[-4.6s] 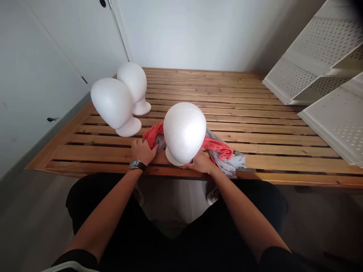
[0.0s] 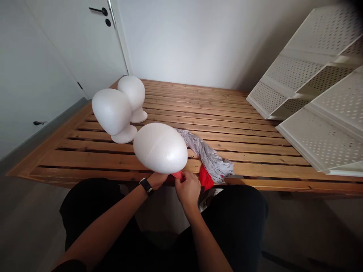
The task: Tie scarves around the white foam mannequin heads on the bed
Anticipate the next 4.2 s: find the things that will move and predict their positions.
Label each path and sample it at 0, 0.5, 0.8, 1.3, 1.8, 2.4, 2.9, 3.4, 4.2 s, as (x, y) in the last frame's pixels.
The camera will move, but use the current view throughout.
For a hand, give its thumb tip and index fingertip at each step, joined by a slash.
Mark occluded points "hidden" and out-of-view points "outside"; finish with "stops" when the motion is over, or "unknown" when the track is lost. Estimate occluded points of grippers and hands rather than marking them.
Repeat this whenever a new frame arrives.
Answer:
white foam mannequin head: (161, 149) (178, 146) (163, 141) (180, 144) (170, 134) (170, 134) (166, 137) (169, 135) (169, 139)
coral pink scarf: (178, 175) (171, 176) (173, 172) (169, 173) (170, 166) (169, 165) (165, 166) (164, 163) (167, 171)
left hand: (176, 170)/(177, 168) (179, 167)/(178, 165) (174, 165)/(164, 170) (172, 167)/(165, 167) (170, 165)/(167, 166) (171, 160)/(166, 164) (170, 167)/(170, 169) (168, 169)/(167, 175) (173, 180)/(173, 192)
right hand: (180, 177)/(180, 179) (180, 176)/(180, 174) (181, 174)/(177, 172) (183, 174)/(180, 174) (181, 172)/(178, 169) (180, 163)/(180, 157) (173, 163)/(171, 153) (166, 155)/(171, 144) (166, 158)/(166, 147)

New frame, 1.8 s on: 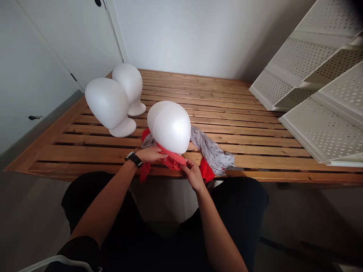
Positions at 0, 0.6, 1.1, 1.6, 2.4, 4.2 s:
white foam mannequin head: (170, 128) (170, 128) (166, 130) (169, 128) (169, 131) (178, 138)
coral pink scarf: (170, 159) (169, 158) (166, 160) (165, 157) (167, 165) (175, 171)
left hand: (170, 158)/(167, 159) (171, 153)/(167, 158) (170, 161)/(170, 163) (169, 162)/(168, 168) (174, 174)/(174, 184) (181, 178)/(181, 173)
right hand: (181, 165)/(179, 163) (180, 157)/(181, 150) (173, 156)/(171, 146) (166, 149)/(171, 137) (166, 152)/(166, 140) (178, 172)/(183, 154)

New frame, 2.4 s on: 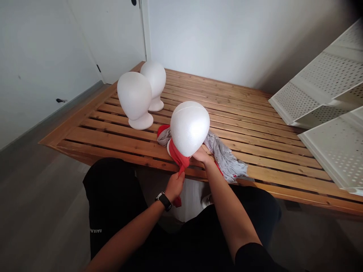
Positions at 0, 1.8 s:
white foam mannequin head: (189, 129) (194, 137)
coral pink scarf: (180, 162) (187, 169)
left hand: (185, 171)/(184, 182) (192, 176)/(192, 172)
right hand: (182, 149)/(182, 138) (190, 170)/(197, 154)

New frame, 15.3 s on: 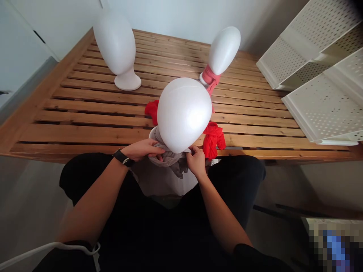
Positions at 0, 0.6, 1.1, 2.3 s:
light grey scarf: (170, 158) (159, 156) (152, 151) (140, 144)
left hand: (168, 152)/(153, 156) (141, 146)/(141, 146) unknown

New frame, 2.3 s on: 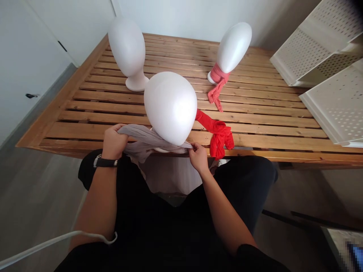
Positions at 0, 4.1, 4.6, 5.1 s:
white foam mannequin head: (171, 109) (213, 94) (278, 77) (258, 59)
right hand: (189, 148)/(186, 146) (199, 120)/(199, 112) (241, 106)/(246, 96) (233, 88)/(237, 79)

